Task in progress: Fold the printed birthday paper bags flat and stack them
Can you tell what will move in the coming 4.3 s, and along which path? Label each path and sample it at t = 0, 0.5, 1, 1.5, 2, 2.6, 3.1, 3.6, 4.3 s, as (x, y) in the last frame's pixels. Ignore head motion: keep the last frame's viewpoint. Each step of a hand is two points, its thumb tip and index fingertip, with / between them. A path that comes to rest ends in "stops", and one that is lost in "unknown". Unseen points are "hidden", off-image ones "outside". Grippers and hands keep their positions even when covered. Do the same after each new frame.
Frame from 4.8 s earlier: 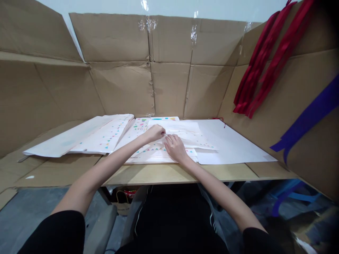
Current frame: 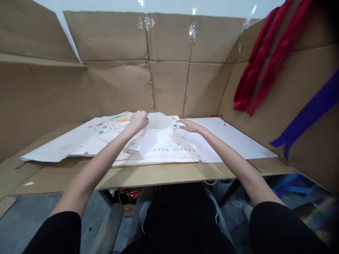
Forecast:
white cardboard insert sheet: (225, 140) (225, 140) (223, 139) (222, 137) (226, 138) (197, 137) (192, 145) (188, 147) (187, 141)
left hand: (148, 120)/(147, 119) (162, 126)/(159, 124) (168, 131)/(163, 129) (166, 126)/(160, 126) unknown
right hand: (180, 128)/(176, 122) (209, 165)/(202, 153) (211, 153)/(206, 153) (214, 148)/(213, 151) (208, 128)/(208, 130) (165, 126)/(163, 127) (163, 126)/(164, 126) (173, 140)/(171, 139) (165, 137)/(164, 134)

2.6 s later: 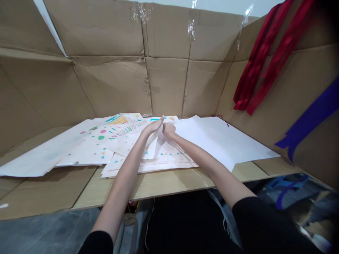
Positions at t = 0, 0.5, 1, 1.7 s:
white cardboard insert sheet: (202, 140) (197, 148) (196, 152) (191, 144)
right hand: (165, 127)/(163, 128) (162, 127)/(163, 128) (175, 143)/(172, 141) (166, 139)/(164, 136)

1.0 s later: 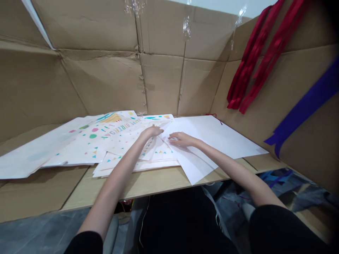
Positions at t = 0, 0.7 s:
white cardboard insert sheet: (189, 150) (185, 142)
right hand: (169, 142)/(167, 140) (161, 138)/(159, 135)

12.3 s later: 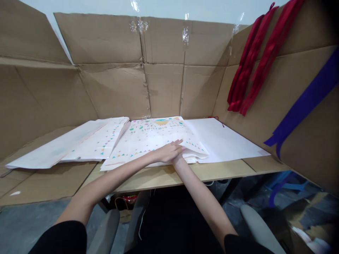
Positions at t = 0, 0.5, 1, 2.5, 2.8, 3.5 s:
left hand: (184, 148)/(184, 149) (184, 144)/(186, 149) (176, 152)/(177, 148) (122, 156)/(121, 146) stops

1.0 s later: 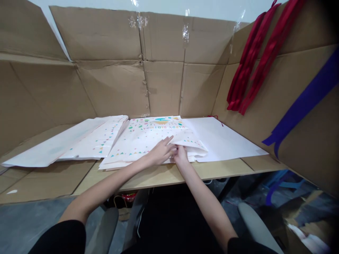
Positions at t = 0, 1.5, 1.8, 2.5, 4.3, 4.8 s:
printed birthday paper bag: (158, 135) (159, 138) (159, 139) (159, 139) (152, 140) (152, 139)
left hand: (175, 150)/(176, 147) (120, 155)/(120, 144) (121, 156)/(120, 145) (120, 156)/(120, 145) (132, 153)/(133, 146) (150, 159)/(155, 155)
right hand: (175, 142)/(175, 139) (198, 150)/(200, 144) (200, 150)/(200, 146) (201, 152)/(200, 143) (179, 163)/(179, 147) (167, 166)/(159, 163)

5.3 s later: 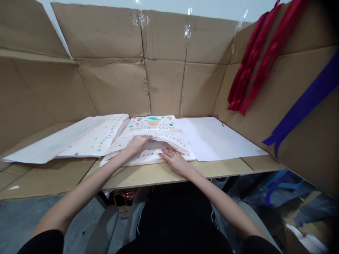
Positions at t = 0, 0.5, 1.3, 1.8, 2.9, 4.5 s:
left hand: (148, 141)/(152, 138) (151, 156)/(156, 152) (149, 161)/(156, 154) (150, 159)/(155, 152) (159, 153)/(157, 141) (105, 128)/(101, 128)
right hand: (167, 159)/(159, 154) (168, 160)/(164, 158) (171, 155)/(166, 151) (169, 152)/(163, 147) (160, 156)/(158, 146) (166, 151)/(166, 151)

